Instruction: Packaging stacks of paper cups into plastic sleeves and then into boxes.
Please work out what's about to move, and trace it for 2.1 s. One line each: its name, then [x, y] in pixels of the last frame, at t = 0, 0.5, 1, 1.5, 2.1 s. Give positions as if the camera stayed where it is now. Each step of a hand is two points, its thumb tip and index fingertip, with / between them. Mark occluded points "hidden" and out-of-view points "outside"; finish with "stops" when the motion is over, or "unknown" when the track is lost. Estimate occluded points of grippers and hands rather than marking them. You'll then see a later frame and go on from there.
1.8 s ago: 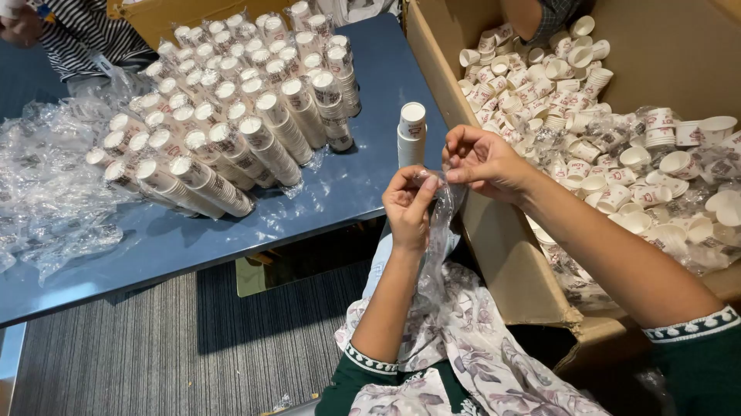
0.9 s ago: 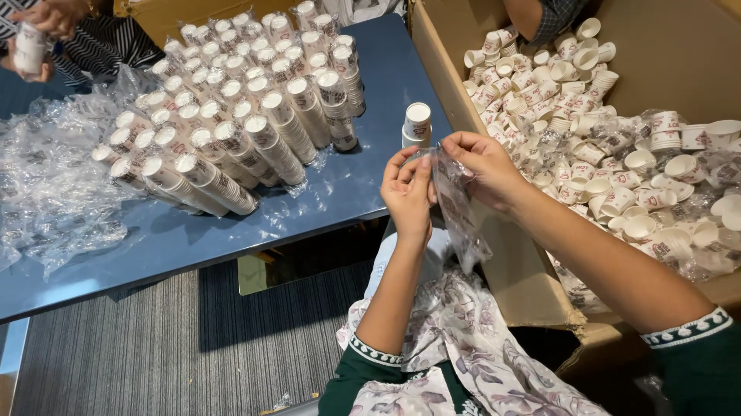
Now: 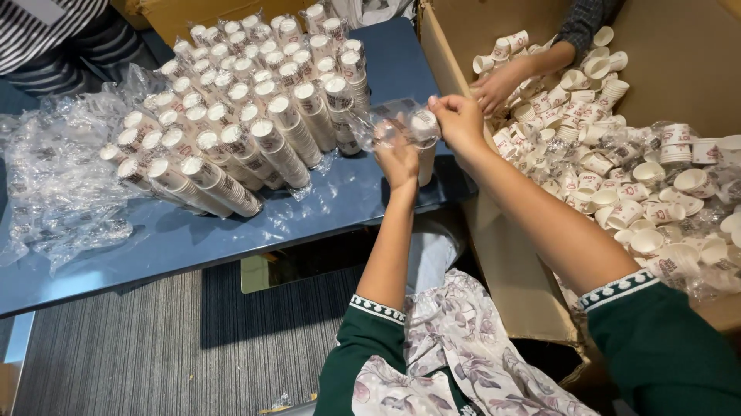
tall stack of paper cups: [425, 147] [414, 142] [392, 193] [450, 240] [462, 237]
clear plastic sleeve: [391, 122] [414, 139] [386, 196] [447, 235] [459, 236]
left hand: [402, 120]/[397, 120] [399, 162]/[388, 168] [406, 167]/[387, 165] [391, 167]/[387, 164] [413, 179]/[428, 189]
right hand: [430, 99]/[427, 111] [427, 160]/[428, 157] [412, 135]/[406, 150] [408, 171]/[411, 186] [435, 151]/[431, 167]

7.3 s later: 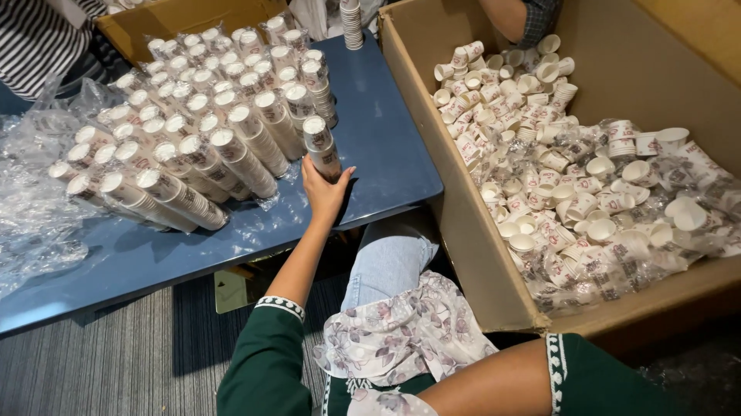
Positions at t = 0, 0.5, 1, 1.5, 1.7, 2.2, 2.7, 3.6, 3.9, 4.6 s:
tall stack of paper cups: [322, 150] [318, 146] [322, 133] stops
clear plastic sleeve: [322, 150] [318, 146] [322, 133] stops
short stack of paper cups: hidden hidden hidden hidden hidden [534, 178] [590, 165] [553, 182] stops
left hand: [353, 167]/[314, 150] [348, 168]/[310, 151] [364, 163]/[315, 158] [363, 157]/[341, 149] [362, 163]/[341, 159] [375, 160]/[354, 153] [579, 186]/[561, 162] [553, 185]/[541, 176] [549, 181]/[538, 174] [541, 176]/[531, 178]
right hand: outside [488, 330]/[479, 338] [578, 173]/[574, 183] [553, 149]/[557, 135] [546, 176]/[543, 157] [549, 184]/[531, 166] [584, 174]/[585, 150] [553, 195]/[557, 183] [529, 207]/[523, 191] [591, 176]/[581, 172]

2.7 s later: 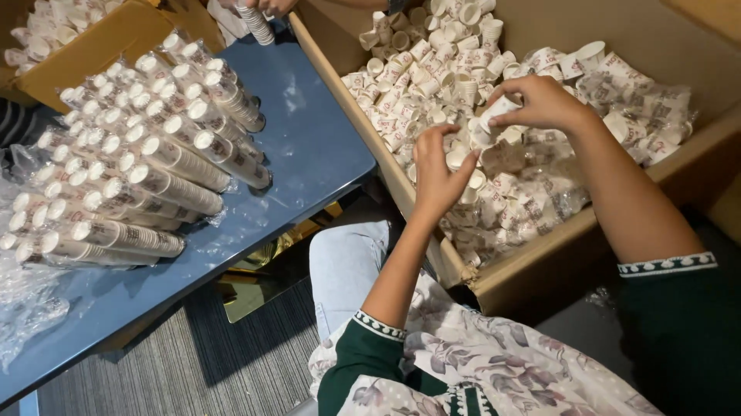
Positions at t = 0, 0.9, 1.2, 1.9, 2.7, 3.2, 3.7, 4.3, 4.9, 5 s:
short stack of paper cups: [496, 118] [466, 146] [464, 145] [461, 147] [461, 144] [462, 136] [454, 139] [454, 124] [420, 133] [424, 134]
white printed paper cup: hidden hidden hidden [488, 137] [467, 139] hidden hidden hidden hidden hidden
left hand: [476, 149]/[455, 128] [463, 149]/[456, 141] [462, 146]/[455, 139] [448, 144]/[446, 147] [453, 145]/[455, 140] [460, 138]/[449, 132] [454, 140]/[441, 137] [450, 139]/[436, 133] [415, 143]/[405, 130] [419, 141]/[411, 128]
right hand: [491, 129]/[489, 104] [491, 148]/[493, 135] [467, 169]/[458, 154] [496, 131]/[487, 128] [483, 126]/[475, 121] [474, 188]/[474, 175] [473, 128]/[474, 128] [469, 125]/[448, 117] [469, 237]/[460, 222] [460, 236]/[453, 225]

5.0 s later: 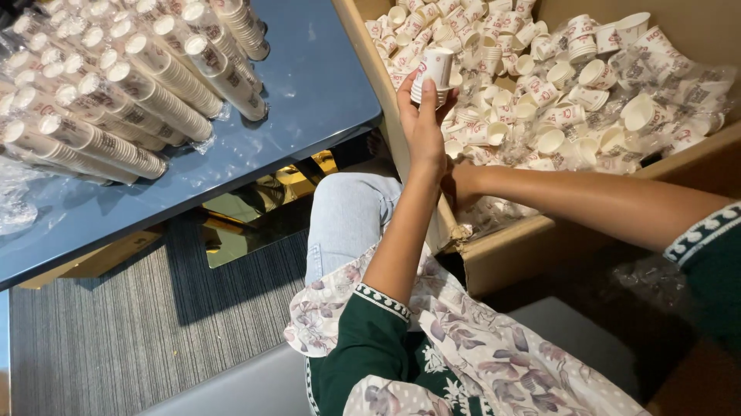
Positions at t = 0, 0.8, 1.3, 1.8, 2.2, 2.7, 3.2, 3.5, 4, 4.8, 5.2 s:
short stack of paper cups: [433, 76] [441, 80] [444, 81] [442, 88] [449, 91] [451, 93] [455, 96] [446, 94] [411, 79] [433, 82] [437, 80]
bunch of crumpled plastic wrappers: hidden hidden hidden hidden hidden hidden hidden hidden [502, 77] [488, 59] [485, 207]
left hand: [426, 82]/[421, 70] [435, 87]/[429, 74] [436, 88]/[430, 74] [432, 96]/[429, 83] [439, 99]/[433, 85] [443, 101]/[436, 88] [445, 103]/[442, 91] [437, 101]/[435, 88] [406, 88]/[399, 77] [429, 89]/[421, 77] [433, 87]/[425, 74]
right hand: [454, 204]/[449, 193] [475, 185]/[476, 178] [466, 206]/[454, 192] [462, 142]/[451, 132] [455, 122]/[458, 107] [453, 114]/[451, 100] [468, 112]/[452, 92] [479, 59]/[461, 50] [495, 49]/[499, 49] [493, 71]/[482, 57] [499, 239]/[490, 220]

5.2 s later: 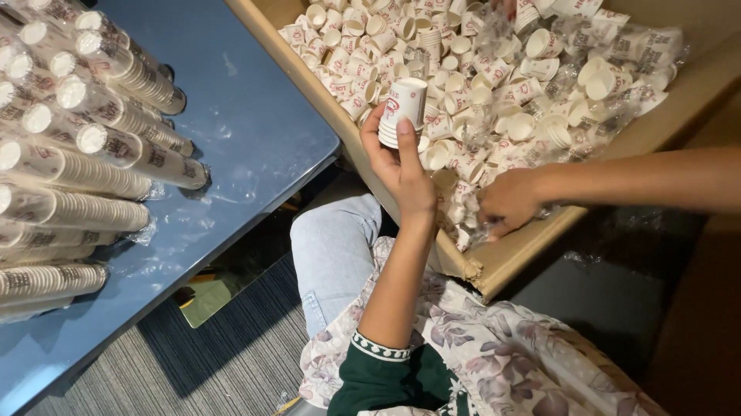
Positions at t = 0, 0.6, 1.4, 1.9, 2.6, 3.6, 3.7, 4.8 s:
short stack of paper cups: [402, 112] [406, 116] [417, 117] [421, 117] [424, 117] [423, 110] [425, 110] [422, 118]
bunch of crumpled plastic wrappers: [475, 210] [564, 152] [553, 126] [564, 100] [572, 48] [435, 82] [421, 82] [537, 54]
left hand: [401, 124]/[385, 106] [405, 126]/[389, 110] [416, 126]/[401, 108] [419, 126]/[406, 109] stops
right hand: [499, 241]/[482, 220] [593, 156]/[589, 116] [551, 124]/[534, 113] [563, 103]/[566, 89] [524, 64]/[527, 55] [432, 90]/[430, 81] [434, 83]/[428, 72] [524, 53]/[525, 39]

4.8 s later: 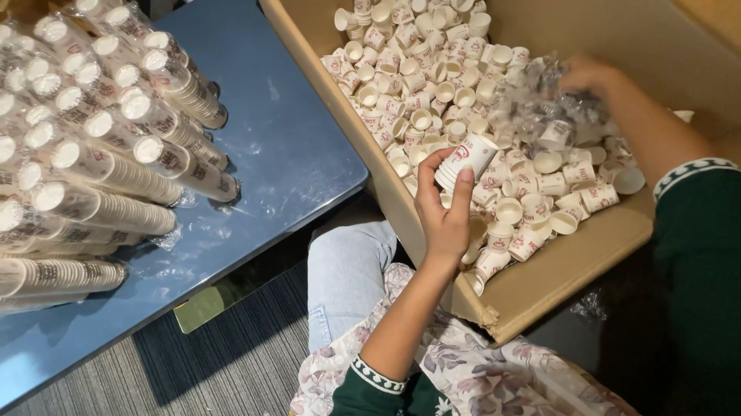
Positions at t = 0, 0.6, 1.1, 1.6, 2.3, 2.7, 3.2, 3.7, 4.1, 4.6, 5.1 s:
short stack of paper cups: [465, 163] [493, 168] [530, 253] [518, 267] [513, 251] [501, 255] [493, 251] [496, 255] hidden hidden hidden
bunch of crumpled plastic wrappers: [556, 106] [638, 191] [718, 275] [621, 305] [629, 314] [627, 319] [631, 318] [633, 315] [611, 326] [611, 326] hidden
left hand: [467, 170]/[453, 153] [494, 175]/[480, 158] [537, 235]/[510, 224] [528, 250]/[495, 245] [520, 235]/[486, 230] [512, 241]/[479, 240] [510, 242]/[475, 231] [515, 249]/[485, 245] [524, 256]/[484, 250] [493, 202]/[465, 181] [428, 103]/[396, 72]

